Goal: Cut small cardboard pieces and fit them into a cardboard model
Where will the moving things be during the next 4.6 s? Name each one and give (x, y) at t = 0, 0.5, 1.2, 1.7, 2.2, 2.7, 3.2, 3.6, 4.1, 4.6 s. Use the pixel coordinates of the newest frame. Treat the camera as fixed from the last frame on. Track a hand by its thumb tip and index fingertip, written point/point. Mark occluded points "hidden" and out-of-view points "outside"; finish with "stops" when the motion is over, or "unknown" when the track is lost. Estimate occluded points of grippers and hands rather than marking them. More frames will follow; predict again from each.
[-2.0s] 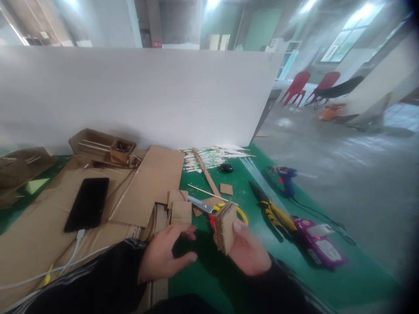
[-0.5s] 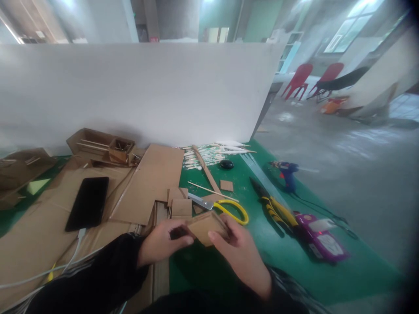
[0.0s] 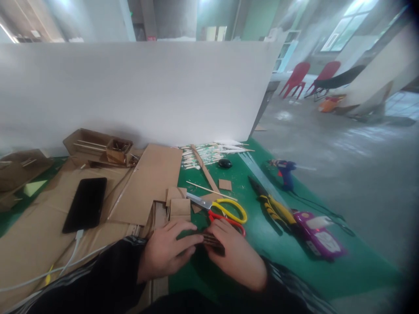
layered cardboard piece with raised square pattern: (211, 241) (210, 241) (204, 242) (205, 237) (205, 238) (204, 236) (200, 245) (191, 250) stops
left hand: (190, 246)/(203, 240) (194, 245)/(204, 241) (197, 252)/(217, 250) (199, 253)/(222, 245) (196, 254)/(223, 251) (197, 253)/(221, 246) (190, 245)/(194, 238) (185, 256)/(188, 250) (185, 252)/(188, 247) (187, 249)/(191, 253)
right hand: (210, 244)/(205, 242) (209, 244)/(205, 241) (212, 249)/(204, 244) (210, 246)/(205, 241) (212, 249)/(201, 237) (211, 247)/(201, 235) (200, 243)/(202, 239) (200, 243)/(198, 237) (200, 249)/(197, 243) (202, 246)/(197, 241)

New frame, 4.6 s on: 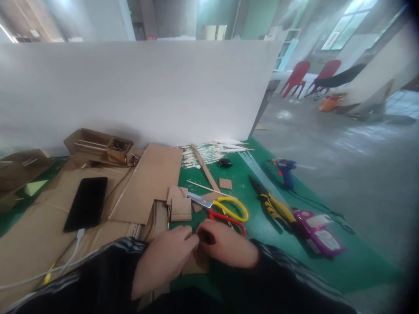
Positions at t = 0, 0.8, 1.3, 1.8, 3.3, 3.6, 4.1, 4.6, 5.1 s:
layered cardboard piece with raised square pattern: (194, 247) (187, 249) hidden hidden (199, 253) stops
scissors with red and yellow handles: (214, 207) (214, 205) (215, 200) (233, 188) stops
yellow patterned pencil: hidden (244, 253) (244, 253) (244, 253) (265, 253) (258, 248) (255, 246) (253, 244) (249, 241)
left hand: (187, 248)/(192, 251) (195, 268)/(195, 259) (194, 277)/(195, 255) (194, 273)/(196, 252) (189, 253)/(203, 247) stops
right hand: (202, 244)/(198, 239) (219, 217)/(214, 213) (229, 213)/(226, 204) (240, 199)/(244, 195) (218, 222)/(215, 242) (215, 221)/(219, 244) (214, 222)/(218, 244) stops

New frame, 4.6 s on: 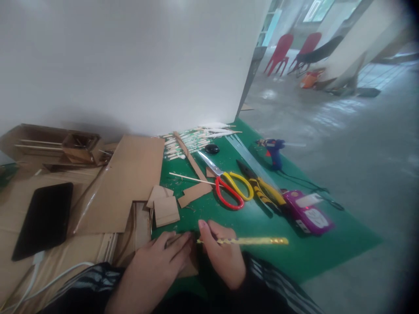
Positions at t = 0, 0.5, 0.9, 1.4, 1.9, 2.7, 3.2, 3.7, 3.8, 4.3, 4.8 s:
yellow patterned pencil: (243, 242) (239, 238) (238, 238) (236, 238) (227, 239) (243, 241) (239, 236) (235, 235) (233, 236) (226, 236) (236, 263)
left hand: (176, 255)/(191, 246) (174, 255)/(192, 245) (177, 258)/(190, 247) (179, 259)/(191, 243) (179, 258)/(190, 242) (177, 255)/(192, 243) (176, 258)/(191, 243) (177, 256)/(190, 246) (177, 258)/(188, 248) (177, 257)/(188, 246) (185, 270)/(192, 244)
right hand: (201, 220)/(207, 244) (200, 222)/(207, 245) (199, 225)/(210, 247) (198, 231)/(209, 252) (196, 233)/(208, 255) (197, 219)/(207, 240) (198, 220)/(209, 243) (196, 224)/(209, 246) (195, 226)/(209, 248) (192, 231)/(208, 253) (210, 215)/(206, 217)

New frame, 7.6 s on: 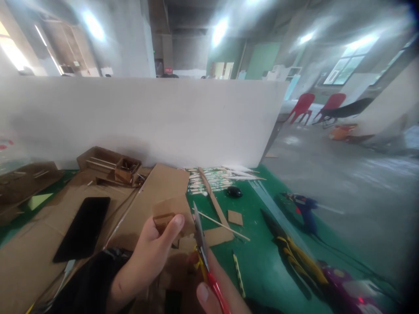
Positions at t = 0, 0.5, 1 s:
right hand: (194, 285)/(188, 253) (194, 286)/(193, 264) unknown

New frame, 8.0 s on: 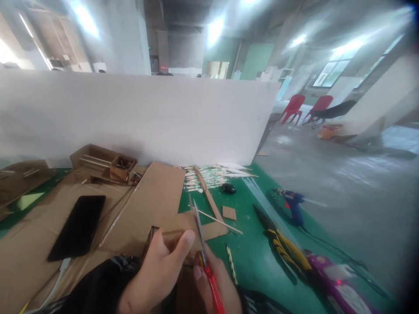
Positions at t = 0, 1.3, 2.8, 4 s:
layered cardboard piece with raised square pattern: (179, 234) (183, 239) (184, 249) (184, 241)
left hand: (189, 229)/(192, 227) (193, 234)/(195, 230) (187, 238)/(191, 232) (204, 214)/(203, 208)

